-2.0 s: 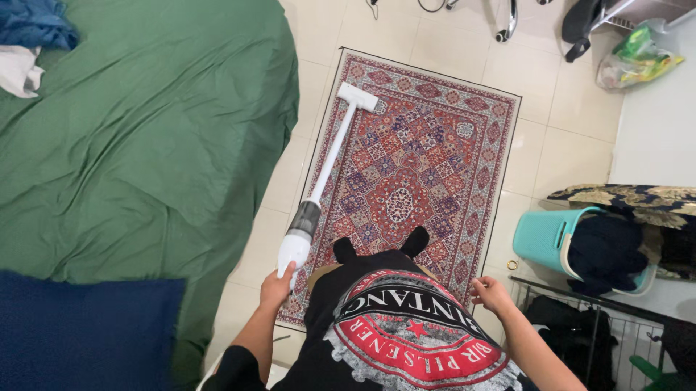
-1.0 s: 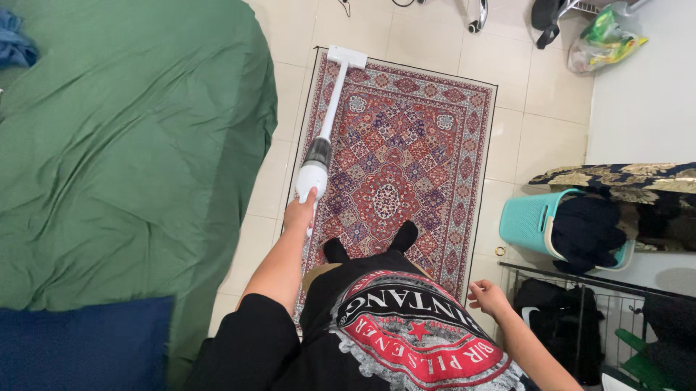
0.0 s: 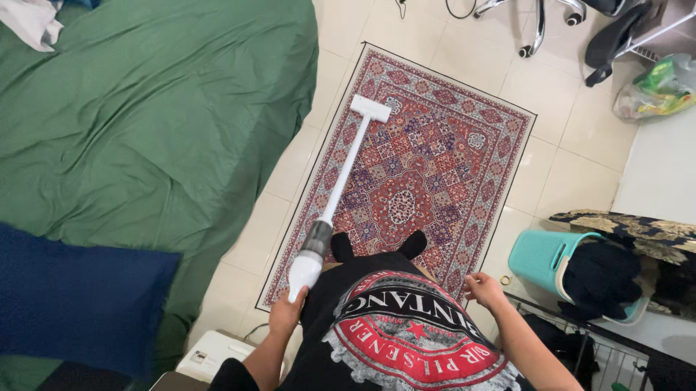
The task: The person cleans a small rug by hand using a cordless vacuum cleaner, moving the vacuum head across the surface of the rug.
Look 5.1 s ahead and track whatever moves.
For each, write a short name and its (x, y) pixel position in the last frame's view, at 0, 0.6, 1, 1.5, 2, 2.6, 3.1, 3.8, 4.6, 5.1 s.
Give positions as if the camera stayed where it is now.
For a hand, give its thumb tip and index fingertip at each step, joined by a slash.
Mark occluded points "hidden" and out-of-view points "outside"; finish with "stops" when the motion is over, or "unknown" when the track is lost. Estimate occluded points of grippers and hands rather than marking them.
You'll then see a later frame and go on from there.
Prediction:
white cordless stick vacuum cleaner: (328, 213) (354, 172) (369, 138) (335, 187) (333, 244) (348, 181) (362, 146) (332, 227) (358, 170) (319, 206)
left hand: (306, 288)/(297, 296) (338, 236)/(331, 251) (357, 193)/(349, 213) (309, 250)/(297, 265) (314, 326)/(307, 340) (327, 240)/(317, 257) (345, 196)/(331, 213) (301, 308)/(289, 319) (337, 229)/(325, 250) (281, 273)/(272, 288)
right hand: (461, 272)/(462, 276) (476, 278)/(477, 283) (487, 293)/(487, 297) (490, 282)/(490, 285) (471, 263)/(473, 266) (476, 304)/(475, 310) (471, 303)/(469, 308) (488, 254)/(488, 257) (473, 292)/(473, 299) (421, 301)/(422, 305)

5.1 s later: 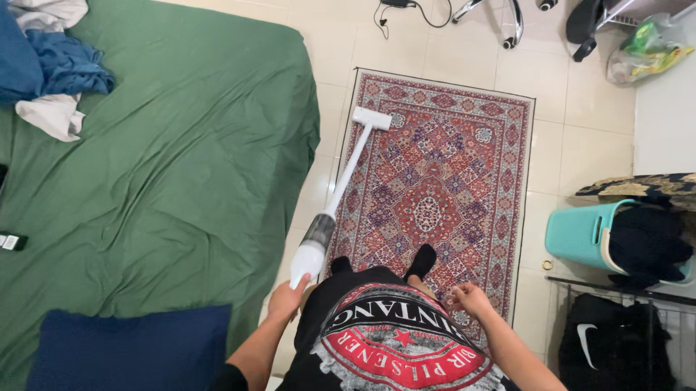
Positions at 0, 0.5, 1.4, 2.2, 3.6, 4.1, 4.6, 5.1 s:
white cordless stick vacuum cleaner: (332, 206) (307, 230) (389, 177) (306, 231) (304, 240) (346, 198) (346, 201) (331, 237)
left hand: (306, 276)/(299, 295) (270, 306)/(261, 323) (405, 233)/(403, 241) (242, 311)/(240, 301) (275, 325)/(277, 332) (319, 267)/(317, 273) (312, 271)/(310, 275) (287, 327)/(285, 321)
right hand: (448, 283)/(449, 287) (451, 280)/(454, 284) (408, 261)/(407, 258) (470, 305)/(475, 316) (466, 273)/(470, 278) (468, 308)/(471, 314) (471, 335)/(472, 341) (463, 293)/(466, 298)

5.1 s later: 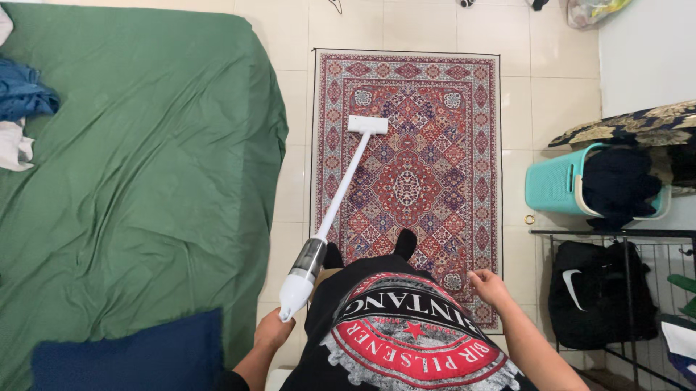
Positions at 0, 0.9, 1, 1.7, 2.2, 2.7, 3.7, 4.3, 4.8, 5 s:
white cordless stick vacuum cleaner: (325, 226) (350, 142) (351, 144) (307, 234) (337, 192) (369, 167) (381, 168) (382, 123) (428, 175) (442, 211)
left hand: (290, 320)/(288, 314) (329, 210)/(324, 215) (327, 212)/(321, 218) (255, 326)/(251, 318) (299, 270)/(296, 271) (371, 228)/(365, 233) (397, 219)/(400, 242) (286, 256)/(287, 265) (268, 265)/(268, 272) (281, 246)/(279, 252)
right hand: (464, 268)/(467, 272) (477, 298)/(480, 303) (476, 296)/(479, 302) (461, 276)/(465, 278) (464, 301)/(467, 305) (434, 272)/(434, 270) (391, 261)/(401, 230) (397, 188)/(411, 163) (454, 255)/(460, 266) (465, 295)/(463, 308)

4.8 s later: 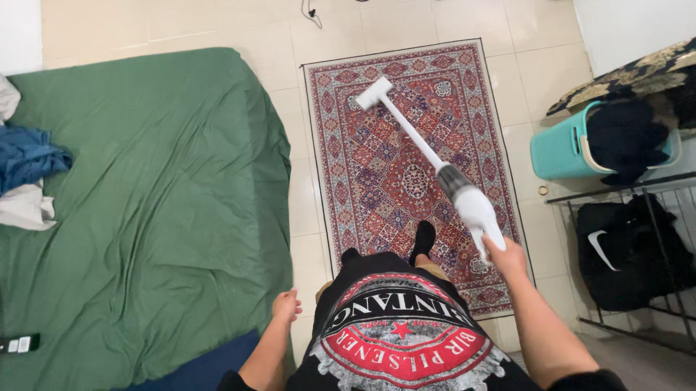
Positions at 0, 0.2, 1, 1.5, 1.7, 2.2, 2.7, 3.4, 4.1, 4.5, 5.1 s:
white cordless stick vacuum cleaner: (439, 165) (460, 198) (442, 183) (420, 132) (421, 142) (448, 202) (445, 201) (435, 138) (497, 199) (446, 161) (458, 171)
left hand: (297, 283)/(298, 290) (308, 261)/(306, 268) (306, 244)/(305, 252) (304, 269)/(304, 277) (305, 271)/(305, 278) (301, 246)/(300, 254) (304, 250)/(301, 257) (310, 264)/(309, 271) (344, 229)/(341, 236) (348, 253)/(343, 260) (341, 224)/(338, 229)
right hand: (482, 238)/(489, 248) (502, 275)/(502, 289) (462, 249)/(457, 254) (446, 184)/(445, 186) (453, 201)/(456, 202) (486, 286)/(496, 276) (485, 287)/(494, 272) (468, 208)/(476, 194) (546, 268)/(547, 276) (483, 220)/(487, 228) (496, 232)/(496, 244)

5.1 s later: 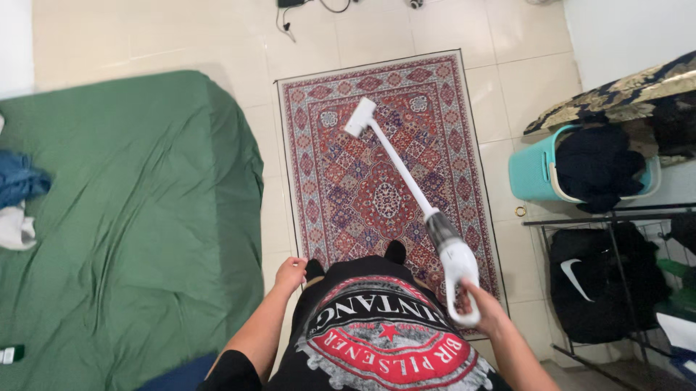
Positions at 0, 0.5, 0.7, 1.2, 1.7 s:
white cordless stick vacuum cleaner: (428, 211) (423, 239) (415, 236) (413, 230) (384, 166)
left hand: (308, 259)/(305, 263) (275, 219)/(271, 224) (251, 220)/(246, 228) (269, 235)/(266, 241) (318, 230)/(318, 232)
right hand: (462, 279)/(461, 292) (429, 332)/(437, 336) (417, 328)/(422, 332) (421, 317)/(427, 322) (388, 229)/(389, 239)

